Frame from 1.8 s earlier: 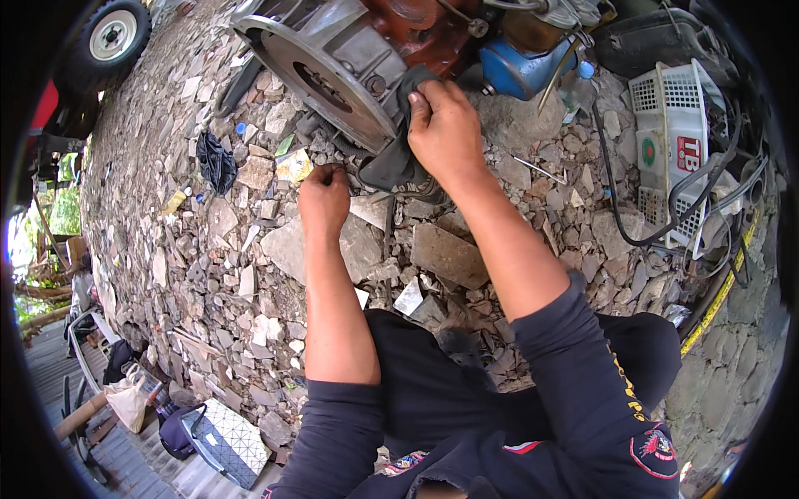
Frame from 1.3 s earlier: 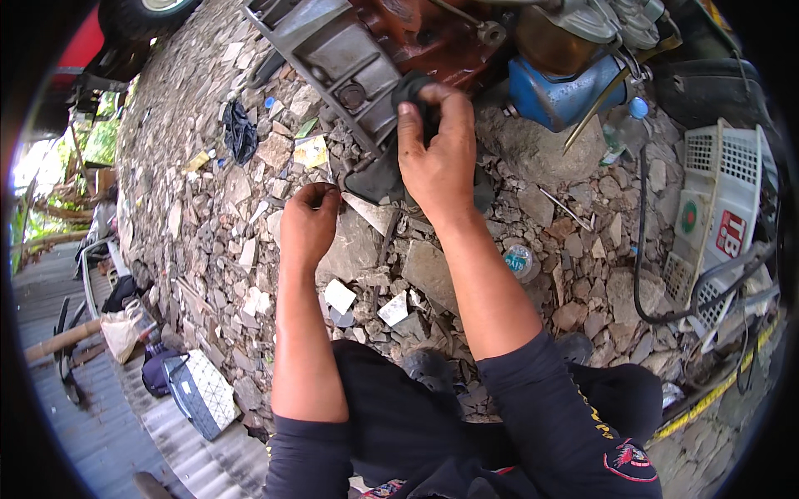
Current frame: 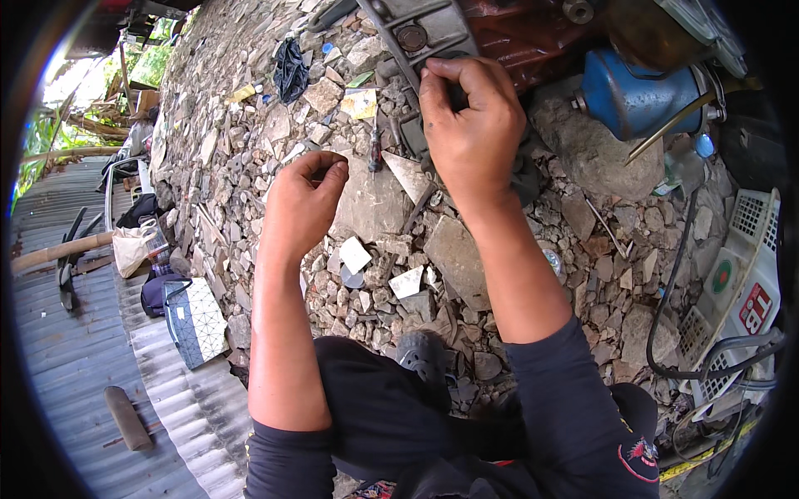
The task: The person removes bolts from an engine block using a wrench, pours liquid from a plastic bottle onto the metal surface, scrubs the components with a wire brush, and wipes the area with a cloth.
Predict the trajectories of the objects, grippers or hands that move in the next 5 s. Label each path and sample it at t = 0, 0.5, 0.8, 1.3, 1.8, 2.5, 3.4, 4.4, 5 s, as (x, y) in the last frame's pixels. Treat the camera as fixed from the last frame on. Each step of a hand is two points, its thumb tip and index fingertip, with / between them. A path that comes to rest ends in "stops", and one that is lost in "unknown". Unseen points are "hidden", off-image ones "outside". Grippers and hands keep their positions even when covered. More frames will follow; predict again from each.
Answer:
dark grey cloth rag: (452, 106) (439, 109) (437, 131) (440, 135) (451, 141) (481, 133) (461, 141) (518, 161) (515, 166)
small dark metal bolt: hidden hidden hidden (413, 118) (402, 111) (411, 105) (398, 107) (390, 112) (389, 113)
left hand: (343, 166)/(340, 164) (368, 158)/(364, 155) (348, 163)/(345, 158) (404, 132)/(398, 133) (393, 106)/(398, 120) (404, 106)/(400, 115) (395, 109)/(386, 118) (385, 109)/(376, 114) (386, 110)/(374, 116)
right hand: (432, 76)/(435, 71) (427, 71)/(442, 71) (465, 53)/(469, 51) (458, 108)/(437, 68) (467, 82)/(446, 64) (506, 96)/(465, 61) (467, 130)/(449, 100) (441, 126)/(444, 128) (450, 123)/(455, 125)

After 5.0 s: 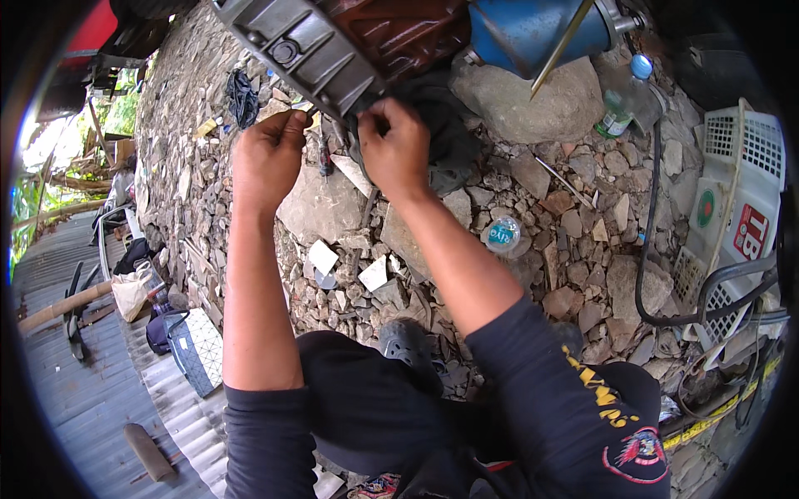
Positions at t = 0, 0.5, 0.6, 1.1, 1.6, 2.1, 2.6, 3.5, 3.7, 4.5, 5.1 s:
dark grey cloth rag: (443, 135) (444, 134) (448, 131) (451, 107) (443, 92) (458, 94) (314, 17) (329, 25) (335, 16) (408, 12) (412, 8)
right hand: (371, 109)/(376, 109) (368, 113)/(369, 107) (366, 116)/(366, 110) (380, 65)/(381, 54) (375, 50)/(372, 31) (391, 68)/(386, 37) (335, 25)/outside (348, 41)/outside (341, 29)/outside (416, 46)/outside (388, 52)/outside

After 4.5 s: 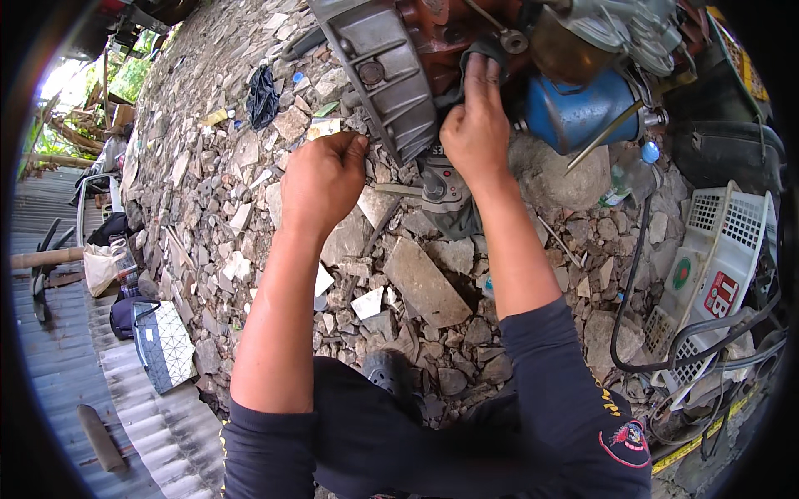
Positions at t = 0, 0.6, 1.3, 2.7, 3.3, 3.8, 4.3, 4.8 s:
dark grey cloth rag: (472, 69) (481, 69) (458, 113) (442, 168) (449, 106) (492, 169) (490, 156) (482, 160)
right hand: (469, 102)/(483, 49) (443, 101)/(463, 35) (467, 108)/(492, 78) (448, 106)/(446, 99) (461, 104)/(461, 90) (470, 91)/(507, 75) (468, 116)/(494, 85) (447, 151)/(453, 114)

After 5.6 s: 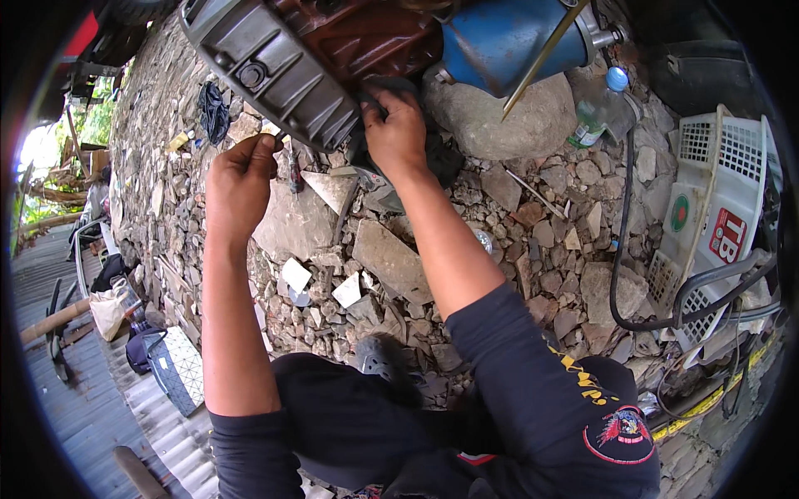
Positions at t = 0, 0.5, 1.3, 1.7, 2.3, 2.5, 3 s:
dark grey cloth rag: (431, 152) (417, 141) (409, 166) (411, 163) (409, 166) (419, 166) (347, 178)
right hand: (372, 100)/(377, 84) (352, 127)/(363, 100) (339, 166)/(333, 143) (332, 163)/(326, 133) (338, 163)/(323, 136) (361, 147)/(356, 118) (346, 119)/(361, 111)

